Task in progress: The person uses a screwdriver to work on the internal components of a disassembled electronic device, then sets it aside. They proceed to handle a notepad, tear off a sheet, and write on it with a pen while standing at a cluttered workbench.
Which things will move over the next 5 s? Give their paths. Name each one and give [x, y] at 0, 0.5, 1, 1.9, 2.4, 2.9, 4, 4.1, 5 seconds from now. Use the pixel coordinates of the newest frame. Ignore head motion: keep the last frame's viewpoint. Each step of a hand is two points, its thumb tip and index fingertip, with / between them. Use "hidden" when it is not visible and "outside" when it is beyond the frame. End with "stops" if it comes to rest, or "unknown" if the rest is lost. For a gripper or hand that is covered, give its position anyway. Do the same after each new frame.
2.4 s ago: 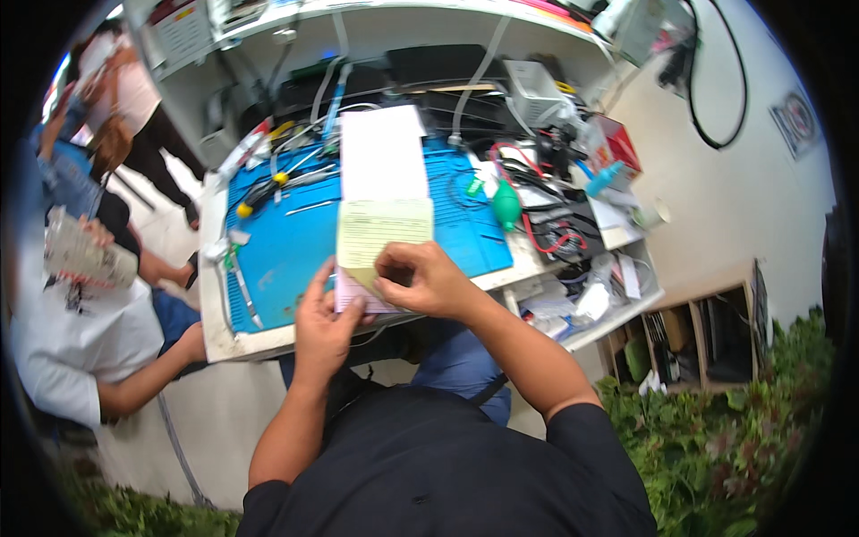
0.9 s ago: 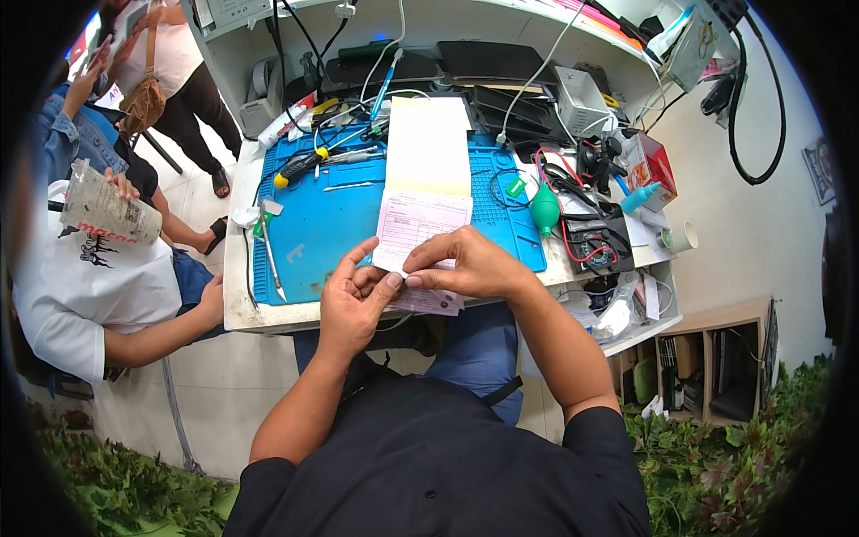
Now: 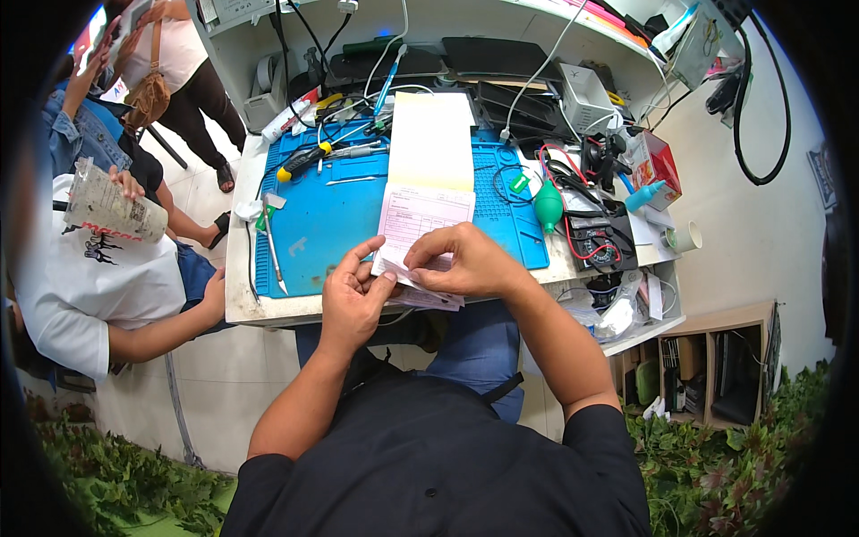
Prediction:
receipt pad with white, yellow and pink sheets: [428, 215] [433, 210] [433, 209] [430, 184] [435, 191] [449, 192] [447, 194] [447, 192] [450, 199]
left hand: [391, 271]/[381, 238] [393, 295]/[369, 247] [389, 295]/[363, 241] [272, 48]/[271, 44] [219, 77]/[213, 75] [407, 127]/[407, 116] [520, 42]/[534, 23] [522, 38]/[536, 20] [528, 17]/[527, 6]
right hand: [421, 275]/[412, 266] [484, 102]/[485, 96] [410, 304]/[408, 236] [486, 224]/[476, 209] [467, 268]/[456, 254] [460, 276]/[454, 261] [466, 292]/[469, 286] [466, 293]/[469, 287] [474, 293]/[471, 280]

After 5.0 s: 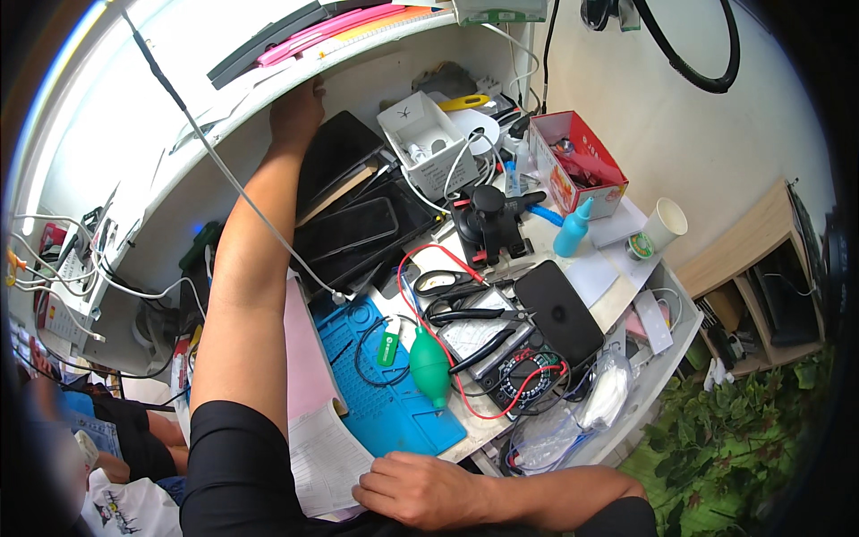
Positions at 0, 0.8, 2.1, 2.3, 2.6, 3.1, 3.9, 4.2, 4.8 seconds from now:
receipt pad with white, yellow and pink sheets: [314, 423] [304, 418] [289, 444] [279, 422] [277, 441] [276, 451] [295, 489] stops
flat white and blue package with tablet picture: hidden [202, 319] outside outside [293, 531] outside [268, 487] [276, 471] [254, 508]
left hand: [321, 87]/[312, 76] [181, 337]/[161, 346] outside outside outside/[319, 530] outside [235, 483]/[265, 476] [240, 463]/[273, 456] [224, 504]/[247, 495]
right hand: [381, 507]/[372, 497] [391, 465]/[368, 469] [253, 367]/[267, 363] [260, 378]/[271, 375] [264, 406]/[264, 394] [242, 393]/[248, 384] [222, 416]/[235, 407] [227, 400]/[237, 396] [237, 396]/[244, 385]

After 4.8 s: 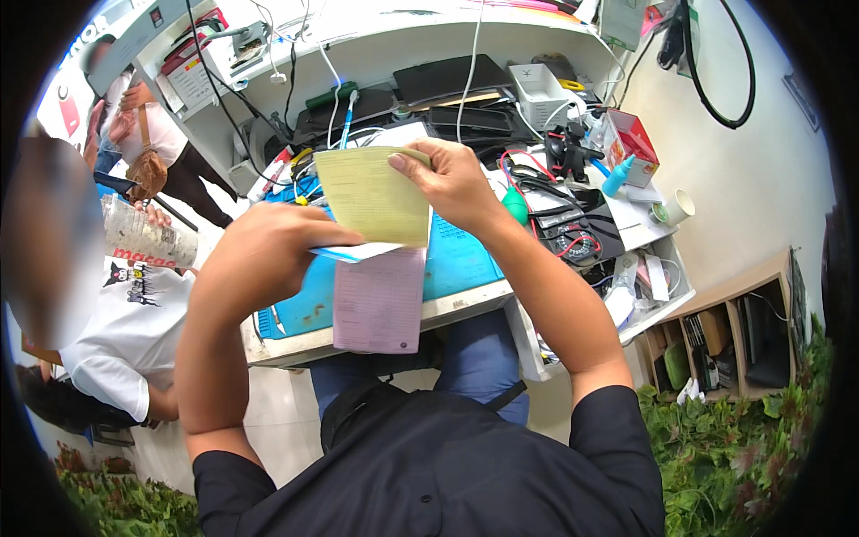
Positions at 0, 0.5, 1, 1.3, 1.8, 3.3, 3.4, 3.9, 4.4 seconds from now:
flat white and blue package with tablet picture: [354, 251] [284, 252] stops
left hand: [313, 250]/[352, 240] [270, 309]/[292, 270] [358, 343]/[350, 310] [350, 331]/[342, 297] [353, 317]/[351, 304] [346, 314]/[352, 317] [347, 315]/[353, 317] [337, 323]/[322, 324] [361, 327]/[352, 303]
right hand: [393, 159]/[391, 162] [424, 189]/[414, 185] [378, 355]/[381, 322] [371, 341]/[368, 308] [368, 339]/[370, 309] [368, 321]/[367, 312] [369, 319]/[370, 311] [375, 306]/[378, 303] [369, 344]/[359, 314]

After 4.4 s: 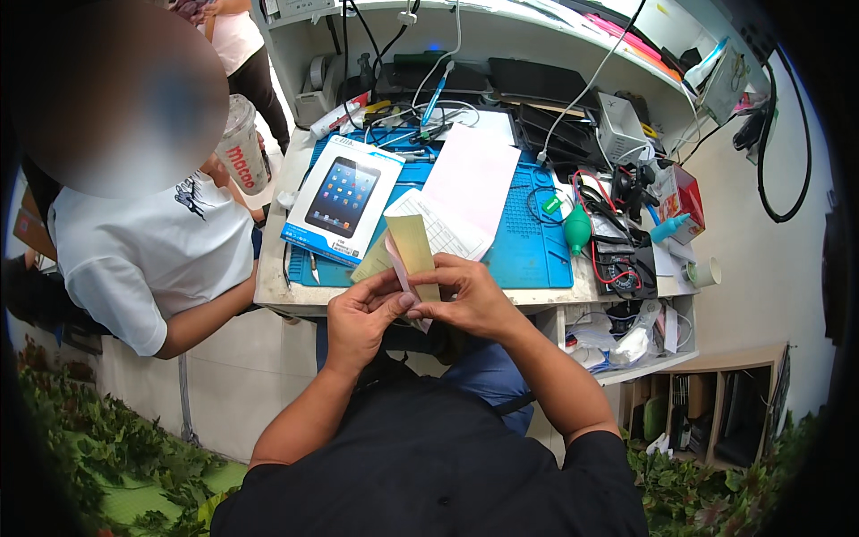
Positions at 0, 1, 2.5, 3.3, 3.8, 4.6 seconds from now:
flat white and blue package with tablet picture: [342, 199] [342, 199] [342, 199] [317, 181] [351, 139] [442, 177]
left hand: [406, 296]/[400, 269] [406, 303]/[406, 279] [402, 320]/[398, 331] [290, 204]/[287, 195] [347, 177]/[347, 155] [413, 191]/[414, 184]
right hand: [412, 316]/[407, 282] [419, 312]/[416, 281] [487, 176]/[489, 168] [508, 185]/[491, 136] [494, 137]/[488, 131] [481, 130]/[477, 123]

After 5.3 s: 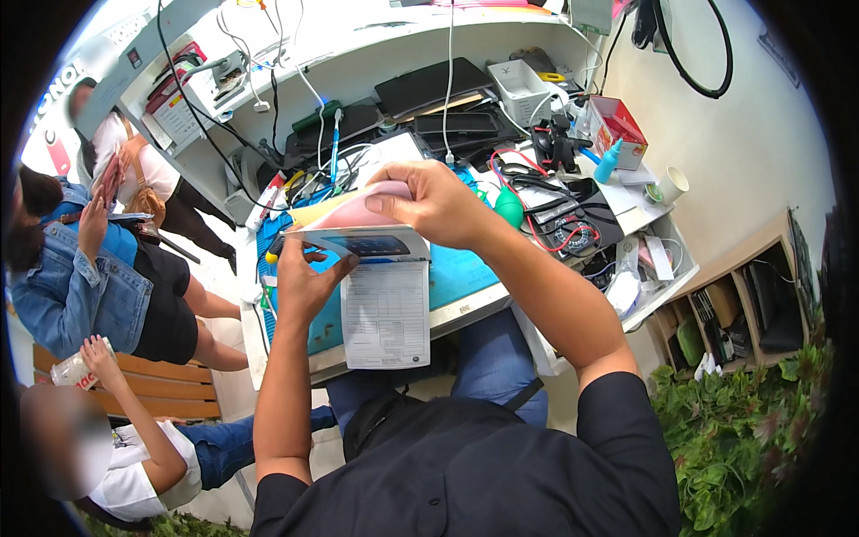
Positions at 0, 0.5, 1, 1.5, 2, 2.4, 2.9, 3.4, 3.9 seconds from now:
receipt pad with white, yellow and pink sheets: [385, 285] [381, 280] [385, 290] [385, 286] [374, 275] [376, 266] [385, 269] [384, 276] [399, 256]
left hand: [352, 257]/[323, 225] [344, 367]/[363, 353] [377, 397]/[367, 372] [362, 360]/[345, 332] [332, 341]/[325, 317] [391, 308]/[391, 284] [401, 318]/[404, 283] [405, 323]/[409, 288] [410, 300]/[417, 266]
right hand: [372, 205]/[369, 201] [405, 333]/[398, 303] [414, 329]/[400, 297] [409, 334]/[398, 298] [394, 340]/[391, 297] [399, 337]/[398, 304] [423, 233]/[450, 211] [412, 231]/[446, 173] [435, 209]/[460, 155]

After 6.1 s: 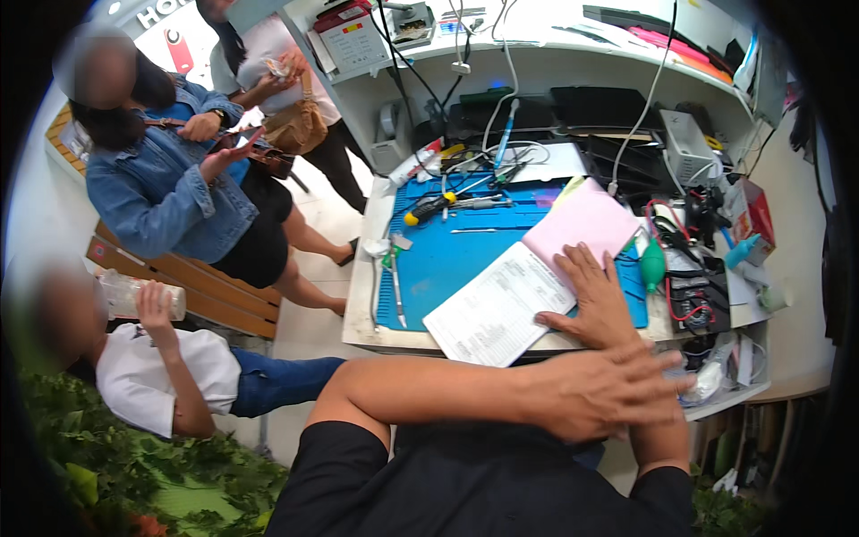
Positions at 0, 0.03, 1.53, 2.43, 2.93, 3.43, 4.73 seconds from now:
black pen: hidden hidden hidden [382, 127] [478, 276] [495, 279] [497, 286]
left hand: [618, 430]/[678, 413] [623, 441]/[684, 435] [389, 98]/[372, 95] [398, 131]/[361, 105] [479, 262]/[500, 265] [531, 292]/[526, 286] [532, 296]/[528, 290]
right hand: [542, 319]/[562, 257] [542, 320]/[563, 257] [541, 325]/[558, 266] [544, 323]/[566, 259] [540, 321]/[562, 257] [553, 299]/[561, 258] [555, 302]/[561, 257]

